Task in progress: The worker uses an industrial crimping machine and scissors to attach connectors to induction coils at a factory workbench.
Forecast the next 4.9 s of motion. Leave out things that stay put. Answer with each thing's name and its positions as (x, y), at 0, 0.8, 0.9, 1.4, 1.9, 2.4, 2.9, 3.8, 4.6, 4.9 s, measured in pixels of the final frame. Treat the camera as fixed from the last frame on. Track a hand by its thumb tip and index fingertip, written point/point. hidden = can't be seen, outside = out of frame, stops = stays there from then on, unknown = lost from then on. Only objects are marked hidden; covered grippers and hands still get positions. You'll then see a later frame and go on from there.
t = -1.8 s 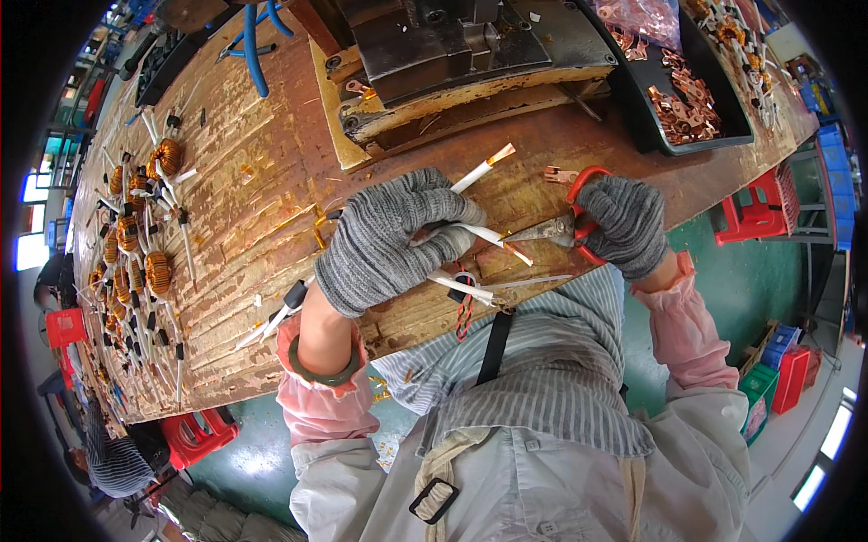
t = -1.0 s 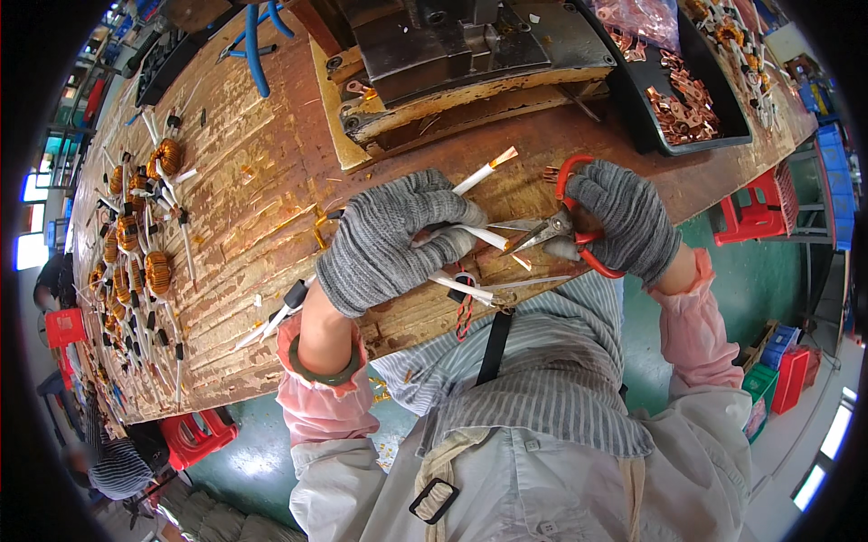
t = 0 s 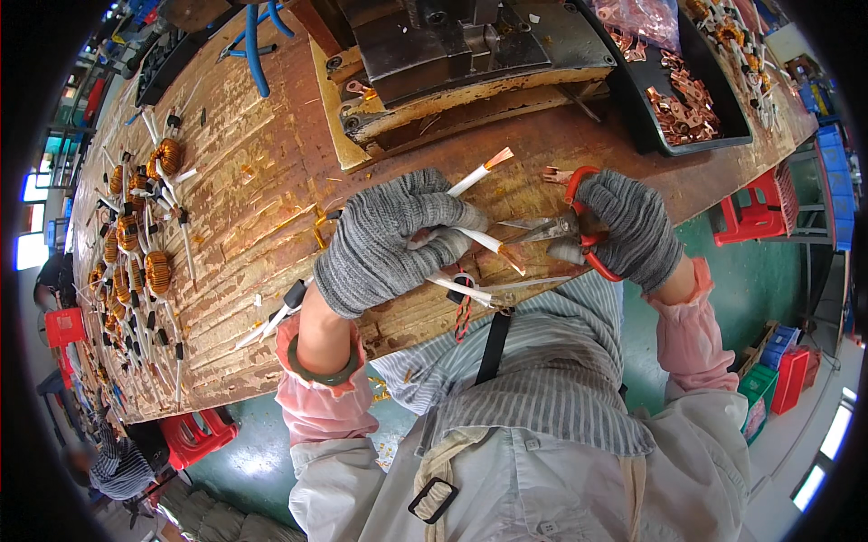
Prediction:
red-handled scissors: (567, 226) (563, 237) (568, 233) (579, 206) (571, 206) (576, 168) (566, 209) (601, 198) (564, 195) (437, 215)
copper induction coil with white leads: (426, 247) (425, 245) (426, 246) (427, 241) (428, 241) (421, 240) (414, 229) (294, 346) (343, 333) (380, 315)
left hand: (464, 245)/(472, 222) (465, 244)/(471, 220) (465, 243)/(471, 219) (465, 232)/(468, 205) (466, 228)/(471, 204) (456, 230)/(461, 207) (447, 210)/(448, 183) (243, 365)/(244, 324) (336, 300)/(334, 269) (403, 290)/(405, 257)
right hand: (565, 248)/(579, 191) (556, 256)/(569, 209) (554, 250)/(576, 209) (540, 255)/(554, 214) (527, 236)/(543, 213) (533, 186)/(552, 169) (564, 235)/(586, 191) (586, 199)/(585, 191) (522, 218)/(548, 192) (419, 274)/(444, 202)

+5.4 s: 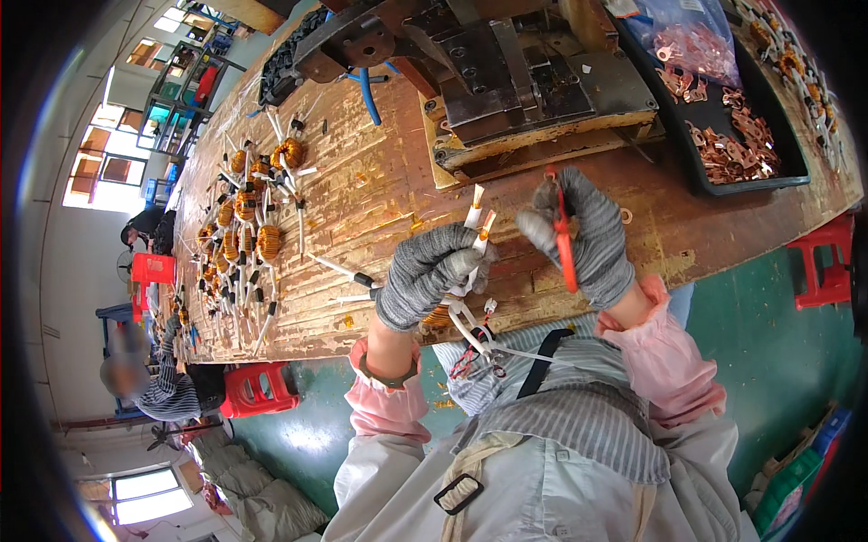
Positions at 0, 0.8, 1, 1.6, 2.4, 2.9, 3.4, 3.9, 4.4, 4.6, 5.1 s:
red-handled scissors: (560, 224) (554, 242) (556, 240) (561, 240) (581, 238) (592, 220) (592, 219) (578, 244) (582, 242) stops
right hand: (516, 226)/(532, 196) (567, 239)/(578, 215) (572, 243)/(580, 215) (576, 255)/(584, 216) (595, 256)/(605, 212) (617, 219)/(613, 181) (621, 213)/(606, 178) (580, 263)/(590, 223) (580, 261)/(603, 222) (580, 261)/(601, 219) (601, 252)/(612, 215)

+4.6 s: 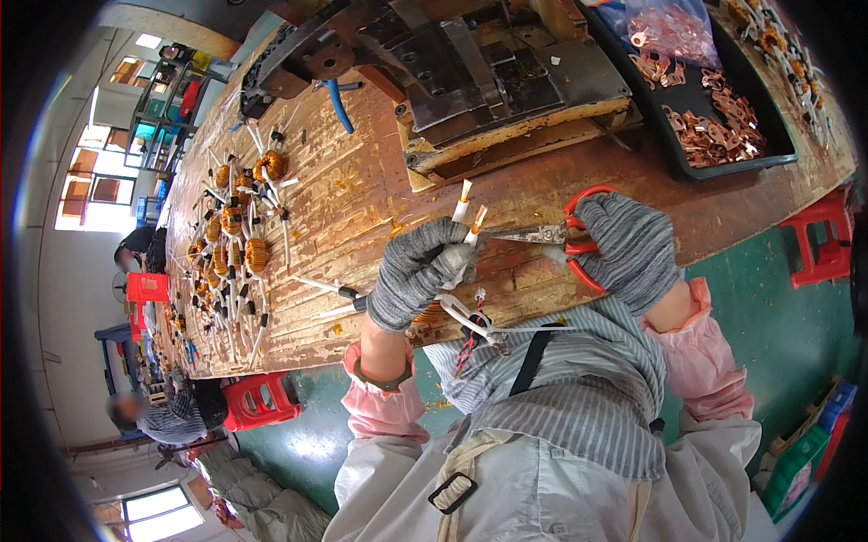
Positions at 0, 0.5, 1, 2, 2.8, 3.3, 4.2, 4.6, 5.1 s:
red-handled scissors: (563, 236) (568, 233) (563, 239) (728, 205) outside stops
copper induction coil with white leads: (439, 294) (440, 293) (438, 294) (418, 273) (431, 253) (442, 252) (448, 257) (440, 254) (425, 263)
left hand: (461, 254)/(470, 239) (463, 254)/(471, 238) (466, 256)/(474, 240) (490, 229)/(488, 200) (493, 214)/(500, 193) (512, 232)/(514, 178) (470, 245)/(453, 228) (466, 241)/(448, 230) (411, 307)/(366, 282)
right hand: (562, 256)/(581, 212) (583, 245)/(591, 207) (557, 262)/(585, 219) (705, 212)/(730, 191) outside outside (523, 210)/(502, 187) (534, 243)/(554, 229) (642, 235)/(652, 231)

